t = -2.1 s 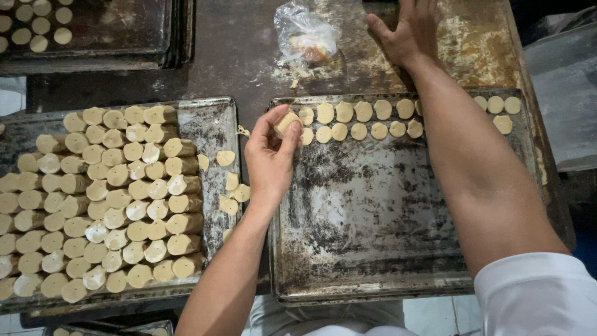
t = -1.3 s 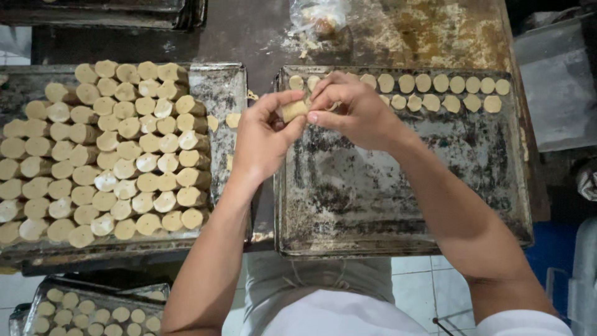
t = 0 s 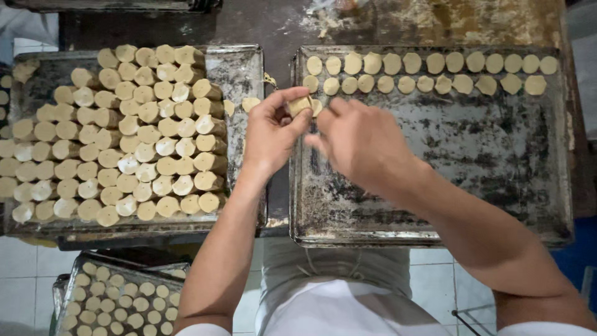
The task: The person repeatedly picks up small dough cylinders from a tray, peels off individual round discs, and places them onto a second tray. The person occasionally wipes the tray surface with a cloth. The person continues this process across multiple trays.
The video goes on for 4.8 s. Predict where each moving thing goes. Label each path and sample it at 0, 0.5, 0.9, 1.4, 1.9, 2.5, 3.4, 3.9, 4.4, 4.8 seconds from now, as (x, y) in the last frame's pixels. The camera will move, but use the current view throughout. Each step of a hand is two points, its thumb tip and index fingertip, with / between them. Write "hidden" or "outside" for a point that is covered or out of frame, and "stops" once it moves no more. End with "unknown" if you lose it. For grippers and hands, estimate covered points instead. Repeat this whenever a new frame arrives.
stack of dough discs: (298, 106) (301, 111) (302, 102) (320, 108) (319, 106) (354, 102) (404, 100) (420, 102) (452, 100) (471, 98)
left hand: (309, 113)/(307, 92) (312, 119)/(310, 99) (312, 110)/(310, 88) (331, 118)/(331, 98) (329, 118)/(328, 96) (360, 109)/(362, 92) (406, 107)/(409, 90) (421, 109)/(428, 93) (454, 106)/(460, 91) (474, 103)/(478, 88)
right hand: (311, 144)/(330, 131) (318, 120)/(320, 118) (350, 117)/(360, 120) (336, 113)/(339, 112) (361, 110)/(367, 113) (386, 105)/(391, 105) (415, 105)/(418, 105) (434, 107)/(435, 107) (464, 107)/(465, 107) (482, 104)/(480, 104)

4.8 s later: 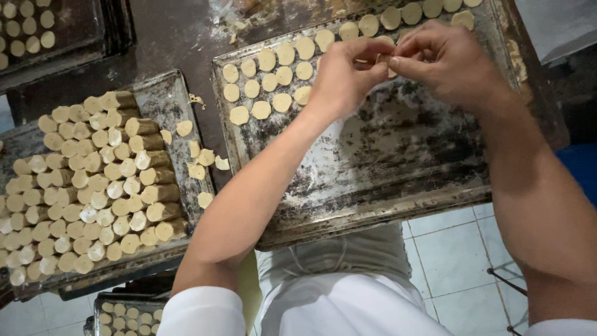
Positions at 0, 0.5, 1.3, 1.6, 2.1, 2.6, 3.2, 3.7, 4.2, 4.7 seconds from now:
stack of dough discs: (383, 61) (403, 54) (433, 43) (441, 41) hidden hidden hidden hidden hidden hidden
stack of dough discs: (140, 127) (140, 127) (140, 127) (140, 127) (140, 127) (140, 127) (140, 127) (167, 132) (200, 139) (240, 147)
left hand: (386, 65)/(388, 47) (404, 55)/(401, 35) (436, 46)/(424, 50) (447, 40)/(435, 45) (423, 56)/(420, 59) (249, 147)/(249, 138) (225, 168)/(222, 147) (140, 121)/(133, 98) (148, 137)/(153, 114) (249, 163)/(240, 131)
right hand: (396, 64)/(398, 62) (418, 59)/(422, 54) (449, 46)/(452, 46) (460, 49)/(470, 47) (482, 51)/(491, 53) (310, 126)/(316, 125) (258, 136)/(273, 132) (266, 163)/(284, 155) (269, 172)/(283, 165) (260, 150)/(271, 150)

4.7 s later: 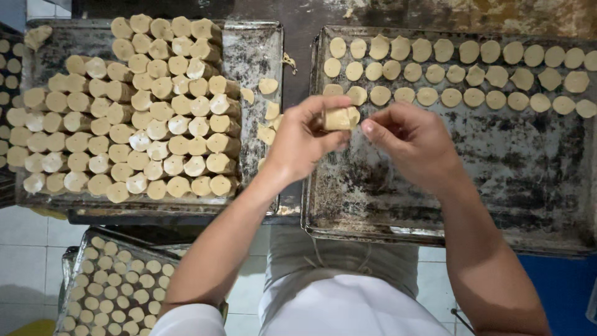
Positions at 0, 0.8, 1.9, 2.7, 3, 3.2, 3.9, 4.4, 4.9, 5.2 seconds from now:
stack of dough discs: (340, 119) (335, 121) (356, 122) (400, 118) (413, 107) (421, 111) (438, 116) (460, 116) (476, 116) (498, 118)
left hand: (348, 137)/(352, 103) (348, 135)/(346, 103) (367, 133)/(371, 111) (409, 130)/(416, 109) (422, 121)/(436, 99) (426, 125)/(440, 99) (446, 126)/(454, 104) (469, 125)/(476, 105) (485, 122)/(493, 102) (503, 127)/(511, 108)
right hand: (367, 128)/(370, 132) (385, 122)/(395, 120) (399, 121)/(410, 120) (424, 127)/(424, 124) (446, 121)/(459, 115) (445, 123)/(455, 114) (470, 121)/(475, 120) (495, 119)/(503, 121) (507, 126)/(509, 124) (514, 129)/(523, 125)

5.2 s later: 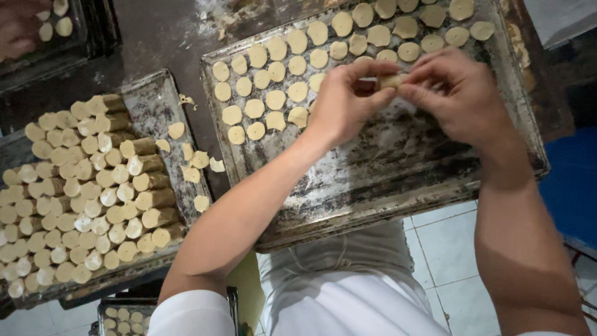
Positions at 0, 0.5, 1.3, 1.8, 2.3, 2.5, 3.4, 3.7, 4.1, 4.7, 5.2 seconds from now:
stack of dough discs: (388, 83) (402, 80) (455, 68) (349, 111) (246, 154) (235, 165) (223, 171) (231, 171) (251, 164) (274, 158) (300, 145)
left hand: (392, 93)/(395, 69) (408, 87)/(412, 65) (461, 74)/(467, 51) (353, 98)/(364, 68) (249, 167)/(244, 147) (237, 176)/(233, 155) (227, 184)/(220, 184) (233, 185)/(227, 183) (253, 179)/(251, 174) (271, 171)/(270, 168) (297, 155)/(298, 154)
right hand: (406, 89)/(414, 81) (425, 77)/(433, 74) (475, 71)/(479, 74) (497, 61)/(514, 61) (270, 168)/(274, 156) (247, 170)/(252, 162) (256, 165)/(262, 160) (248, 174)/(251, 168) (264, 172)/(264, 165) (290, 160)/(289, 154) (314, 148)/(316, 140)

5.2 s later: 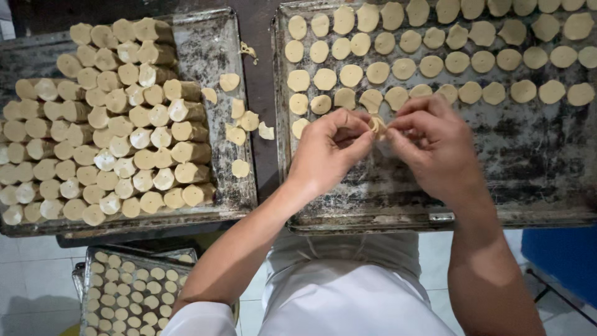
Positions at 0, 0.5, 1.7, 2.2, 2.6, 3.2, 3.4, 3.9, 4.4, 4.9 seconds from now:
stack of dough discs: (376, 127) (399, 125) hidden hidden hidden hidden hidden hidden hidden hidden
clear plastic bag with a snack: hidden hidden outside outside (420, 70) (450, 93) (456, 116) (442, 165) (427, 218) (411, 274)
left hand: (371, 136)/(369, 135) (391, 134)/(391, 133) outside (368, 7)/outside (379, 115)/(374, 102) (391, 119)/(395, 103) (395, 144)/(414, 121) (412, 325)/(433, 317) (392, 330)/(402, 321) (382, 303)/(380, 267)
right hand: (391, 134)/(393, 125) (411, 132)/(412, 126) (453, 122)/(467, 111) (448, 86)/(467, 54) (427, 101)/(446, 77) (433, 133)/(447, 99) (450, 140)/(456, 111) (451, 240)/(436, 226) (457, 279)/(450, 317) (426, 247)/(419, 241)

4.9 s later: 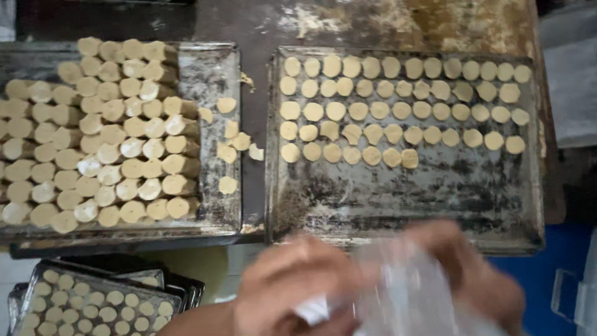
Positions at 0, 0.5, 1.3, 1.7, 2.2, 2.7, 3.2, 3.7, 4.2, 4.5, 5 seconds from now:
stack of dough discs: (179, 106) (179, 106) (295, 124) (366, 135) (419, 152) (427, 156) (446, 162) (450, 159) (478, 164) (478, 164) (499, 163)
clear plastic bag with a snack: (396, 294) outside hidden hidden hidden hidden hidden hidden hidden (386, 15) (386, 15)
left hand: (372, 309)/(371, 273) (191, 150)/(158, 112) (224, 104)/(229, 91) (368, 156)/(376, 125) (420, 170)/(422, 143) (433, 171)/(433, 147) (446, 176)/(450, 152) (452, 171)/(457, 148) (479, 175)/(483, 155) (480, 175)/(484, 155) (502, 175)/(507, 154)
right hand: (409, 274)/(402, 269) outside (458, 159)/(475, 140) (429, 167)/(438, 152) (431, 170)/(438, 159) (455, 168)/(462, 165) (452, 179)/(454, 169) (475, 164)/(482, 163) (491, 177)/(490, 173) (501, 170)/(508, 168) (525, 168)/(530, 171)

